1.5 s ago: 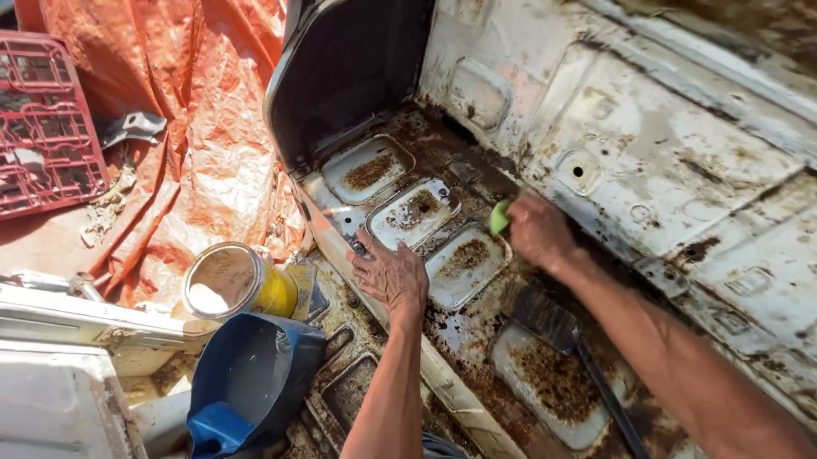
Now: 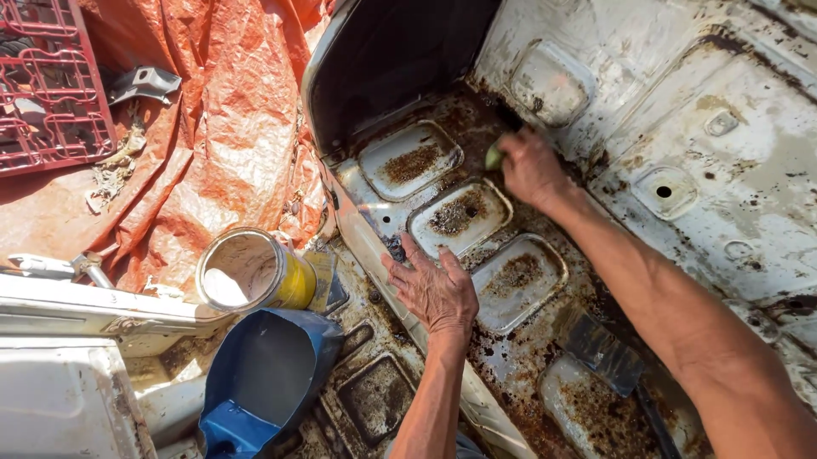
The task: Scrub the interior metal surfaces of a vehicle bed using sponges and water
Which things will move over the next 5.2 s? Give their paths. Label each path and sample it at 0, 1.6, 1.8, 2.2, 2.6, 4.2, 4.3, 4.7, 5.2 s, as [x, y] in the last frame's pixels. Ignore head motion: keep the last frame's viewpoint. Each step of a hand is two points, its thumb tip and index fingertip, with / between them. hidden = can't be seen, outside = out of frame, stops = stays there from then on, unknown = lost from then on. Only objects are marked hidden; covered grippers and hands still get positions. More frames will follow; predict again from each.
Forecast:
green sponge: [494, 156] hidden [424, 153] [471, 117] [397, 155] hidden hidden [416, 240] [409, 244]
left hand: [445, 250]/[405, 234] [456, 253]/[404, 233] [458, 254]/[407, 235] [459, 256]/[405, 235] [463, 260]/[407, 235] [461, 264]/[401, 232] [457, 267]/[402, 234] [433, 250]/[420, 244] [414, 241]/[383, 228]
right hand: [504, 163]/[498, 151] [511, 120]/[514, 124] [434, 161]/[436, 155] [482, 123]/[482, 108] [411, 153]/[401, 155] [281, 363]/[281, 366] [268, 395]/[278, 393] [397, 264]/[394, 246] [449, 263]/[441, 250]

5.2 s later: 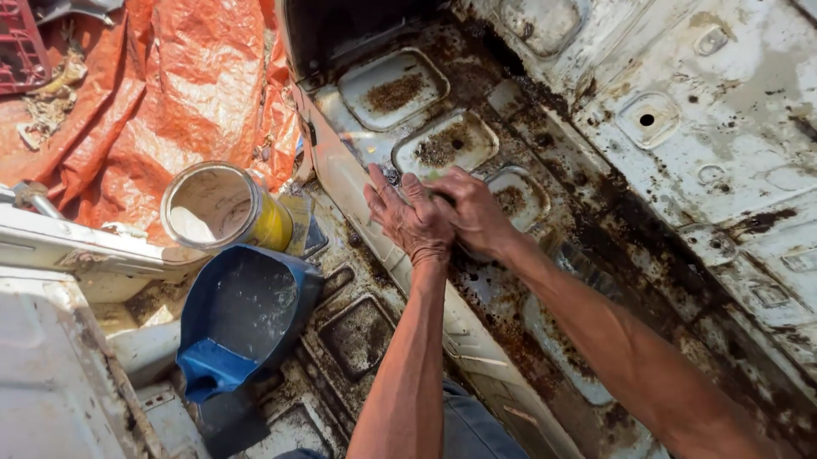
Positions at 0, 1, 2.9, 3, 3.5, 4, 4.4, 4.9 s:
green sponge: [403, 178] [388, 192] hidden hidden hidden [593, 257] [531, 251] [510, 244]
dark flat metal scraper: [587, 270] [587, 270] [587, 270] [587, 270] [587, 270] [587, 270] [564, 290] [643, 302]
left hand: [407, 176]/[374, 166] [472, 236]/[404, 224] [456, 236]/[400, 234] [456, 235]/[399, 232] [448, 234]/[390, 231] [442, 235]/[386, 227] [521, 271]/[492, 216] [498, 258]/[496, 248]
right hand: [439, 206]/[431, 193] [402, 186]/[384, 188] [441, 35]/[445, 46] [445, 48]/[448, 51] [476, 129]/[480, 136] [594, 257]/[602, 247] [553, 296]/[567, 262] [628, 319]/[632, 285]

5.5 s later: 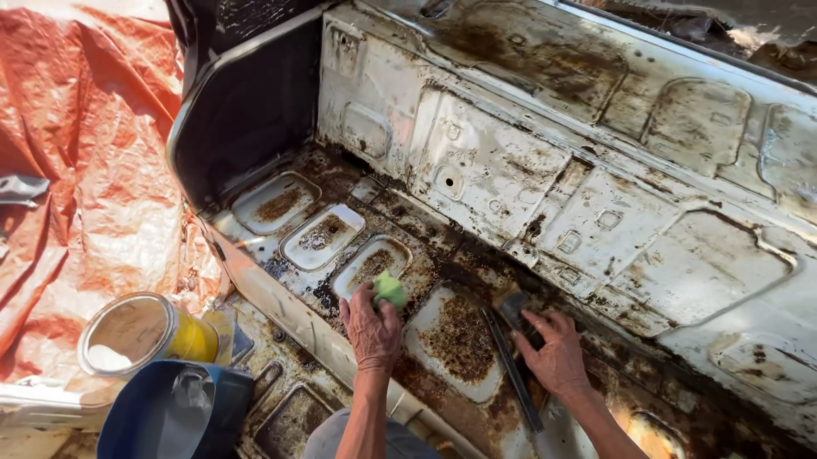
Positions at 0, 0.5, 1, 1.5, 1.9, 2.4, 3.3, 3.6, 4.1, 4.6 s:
green sponge: [388, 289] [330, 294] [276, 317] [209, 344] [465, 214] [401, 59] [370, 30] [370, 30] [371, 29] [381, 58]
left hand: [383, 302]/[378, 291] [350, 301]/[333, 282] unknown
right hand: [516, 337]/[523, 313] [517, 340]/[521, 319] [513, 344]/[518, 323] [520, 337]/[530, 321] [455, 203]/[451, 207] [408, 57]/[411, 67] [385, 23]/[382, 33] [356, 25]/[355, 21] [382, 32]/[381, 31] [412, 32]/[425, 37]

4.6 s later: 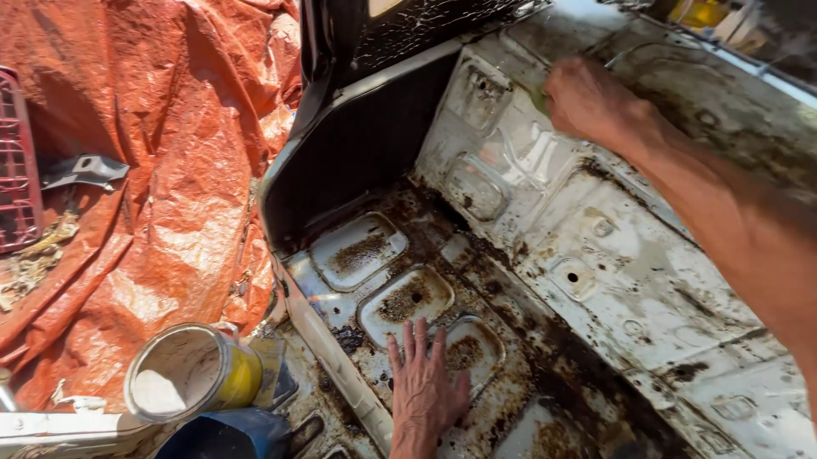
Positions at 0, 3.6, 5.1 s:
green sponge: [541, 97] [300, 388] [757, 371]
left hand: [466, 374]/[440, 327] [305, 411]/[294, 391] [492, 388]/[486, 385]
right hand: [593, 74]/[610, 85] [441, 400]/[413, 396] [773, 365]/[788, 389]

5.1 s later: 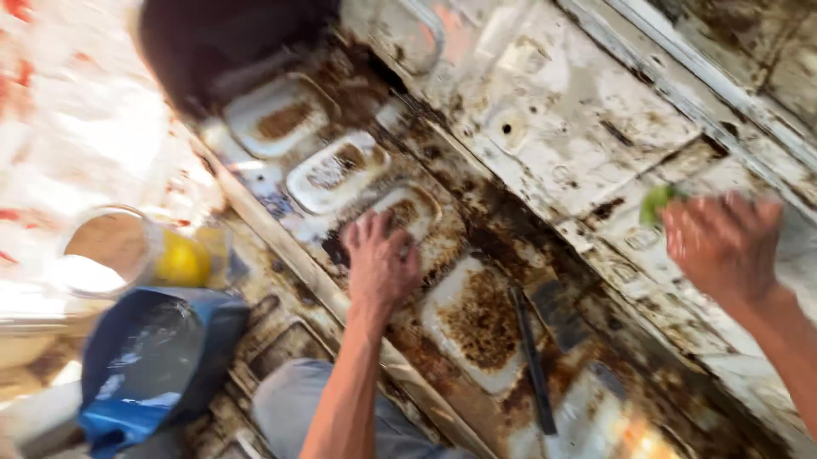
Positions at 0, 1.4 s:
green sponge: [657, 205] outside
left hand: [413, 249]/[409, 249] [395, 261]/[376, 235]
right hand: [672, 197]/[680, 217] outside

